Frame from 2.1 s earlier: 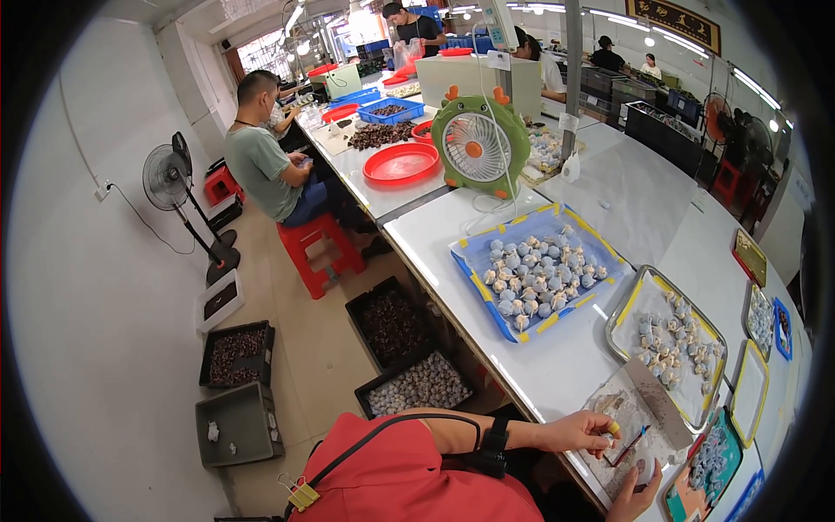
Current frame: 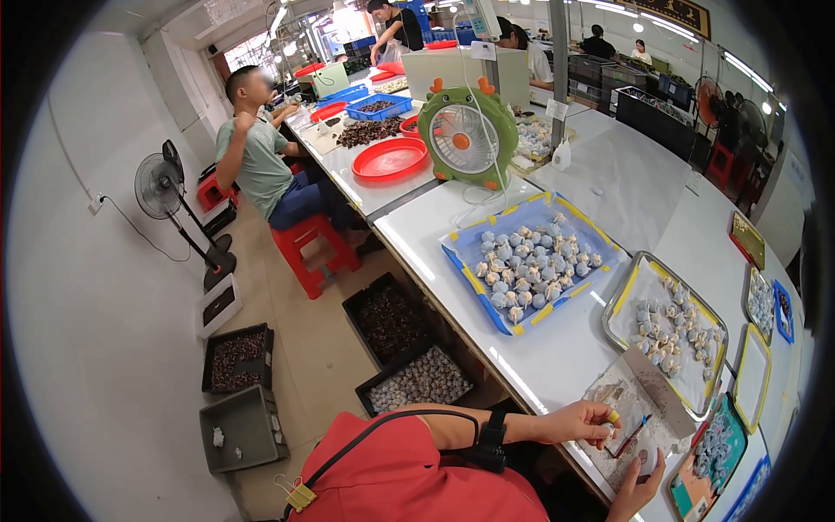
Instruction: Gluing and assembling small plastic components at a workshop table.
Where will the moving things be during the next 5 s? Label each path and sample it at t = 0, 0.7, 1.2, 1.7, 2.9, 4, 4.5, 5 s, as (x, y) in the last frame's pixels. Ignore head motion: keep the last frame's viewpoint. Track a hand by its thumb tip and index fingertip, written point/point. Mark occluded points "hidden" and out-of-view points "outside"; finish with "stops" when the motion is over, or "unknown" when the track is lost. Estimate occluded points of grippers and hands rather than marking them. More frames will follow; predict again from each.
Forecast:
white glue bottle with blue nozzle: (646, 453) (644, 457) (640, 480) (635, 497) (634, 496) (638, 494) (637, 490) (641, 484)
small doll head with blue hair: hidden (607, 431) (603, 442) (600, 454) (597, 454) (598, 448) (598, 448) (598, 440)
right hand: (641, 458)/(660, 449) (640, 465)/(659, 455) (637, 487)/(646, 479) (635, 501)/(643, 495) (627, 496)/(642, 496) (630, 494)/(643, 494) (631, 491)/(643, 491) (637, 483)/(646, 485)

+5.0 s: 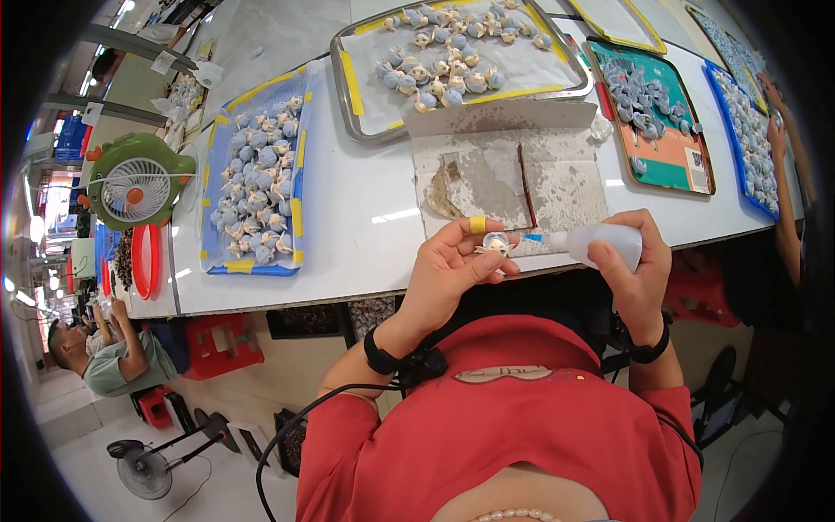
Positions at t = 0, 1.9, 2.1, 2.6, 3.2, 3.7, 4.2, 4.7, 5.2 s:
white glue bottle with blue nozzle: (600, 244) (574, 172) stops
small doll head with blue hair: (494, 244) (525, 249) (524, 261) (514, 256) (522, 263) (539, 285) (545, 302) (550, 297) (532, 294)
small blue-grey plastic hair piece: (638, 167) (592, 233) (538, 274) (519, 259) (534, 265) (545, 290) (551, 310) (558, 302) (558, 296)
left hand: (497, 251)/(502, 226) (523, 264)/(531, 229) (528, 279)/(533, 238) (517, 268)/(520, 231) (524, 278)/(530, 244) (536, 308)/(543, 267) (546, 319)/(557, 287) (549, 315)/(565, 284) (520, 303)/(529, 281)
right hand: (596, 242)/(611, 228) (600, 239)/(598, 203) (551, 285)/(544, 254) (538, 275)/(543, 252) (545, 275)/(552, 255) (547, 304)/(527, 245) (551, 318)/(534, 266) (550, 316)/(538, 265) (531, 313)/(518, 271)

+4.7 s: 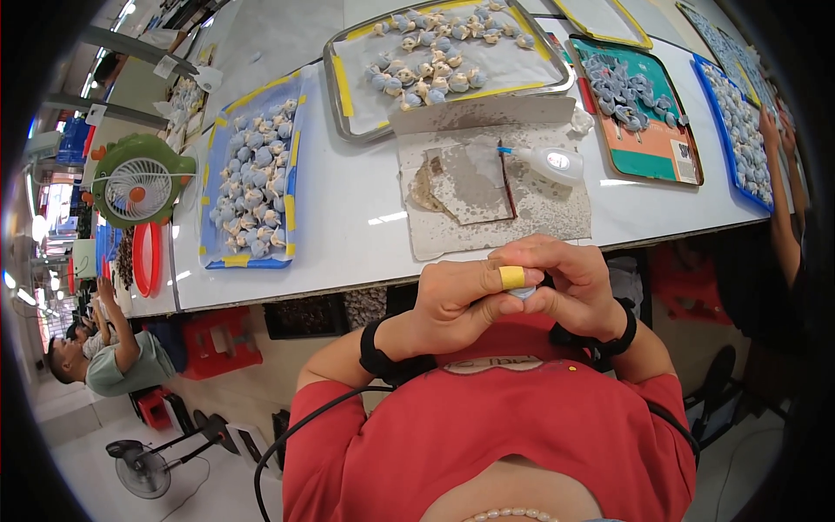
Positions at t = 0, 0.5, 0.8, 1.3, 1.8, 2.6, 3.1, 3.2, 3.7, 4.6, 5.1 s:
small doll head with blue hair: (522, 290) (505, 287) (495, 286) (519, 271) (501, 278) (441, 226) hidden hidden hidden hidden hidden
small blue-grey plastic hair piece: (524, 292) (523, 285) (523, 280) (521, 273) (505, 279) (445, 225) hidden hidden hidden hidden hidden
left hand: (522, 307)/(536, 277) (495, 297)/(504, 276) (492, 296)/(502, 271) (512, 283)/(527, 254) (508, 299)/(514, 254) (448, 230)/(445, 200) (263, 201)/(249, 197) (268, 218)/(254, 216) (275, 248)/(262, 241) (280, 268)/(274, 261) (281, 272)/(277, 266)
right hand: (522, 308)/(510, 258) (504, 305)/(491, 264) (504, 303)/(491, 263) (525, 285)/(511, 237) (522, 283)/(497, 233) (537, 242)/(521, 196) (612, 191)/(609, 175) (614, 188)/(613, 178) (625, 183)/(621, 187) (623, 177)/(644, 174) (629, 177)/(647, 175)

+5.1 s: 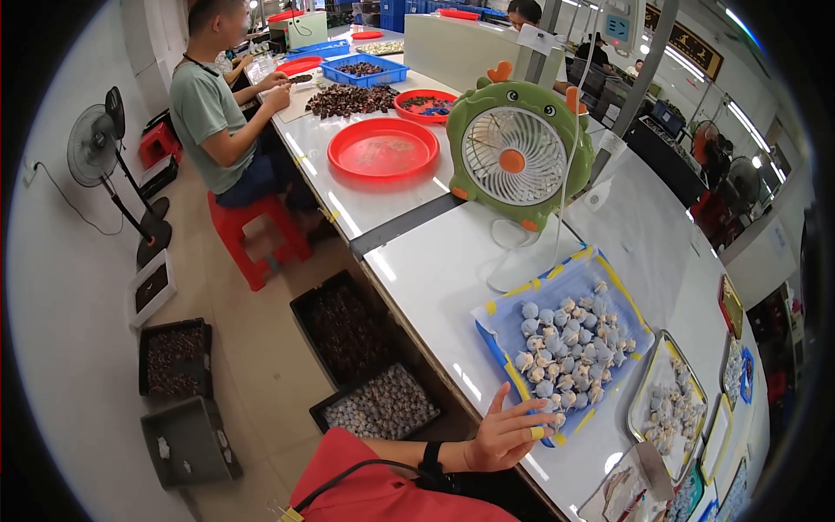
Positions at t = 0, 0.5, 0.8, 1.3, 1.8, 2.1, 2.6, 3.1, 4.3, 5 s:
left hand: (537, 432)/(547, 431) (536, 433)/(547, 434) (536, 426)/(547, 428) (533, 413)/(542, 406) (526, 380)/(527, 359) (513, 372)/(515, 352) (521, 387)/(525, 364) (535, 402)/(537, 388) stops
right hand: outside (650, 517)/(653, 521) outside outside outside outside outside outside outside outside

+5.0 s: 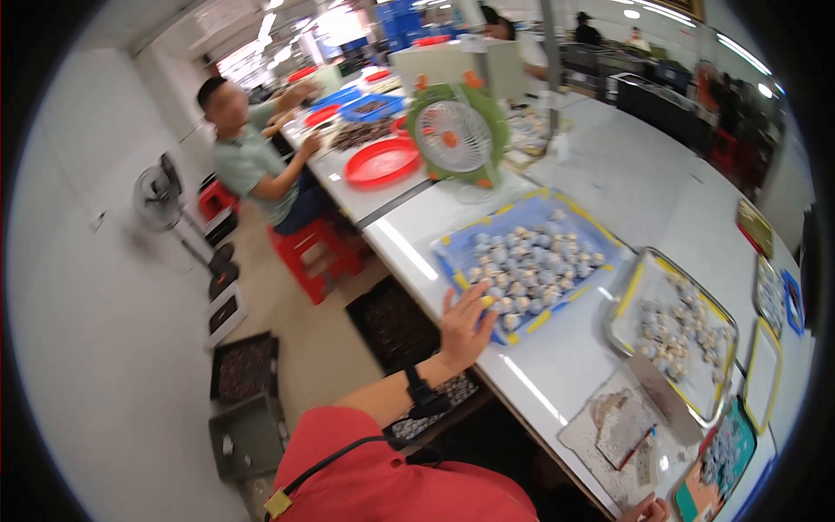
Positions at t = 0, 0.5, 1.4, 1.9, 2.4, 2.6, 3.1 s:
left hand: (491, 313)/(490, 301) (487, 312)/(488, 302) (488, 307)/(482, 286) (390, 125)/(375, 105) (436, 208)/(427, 189) (434, 235)/(425, 217) (431, 232)/(423, 223)

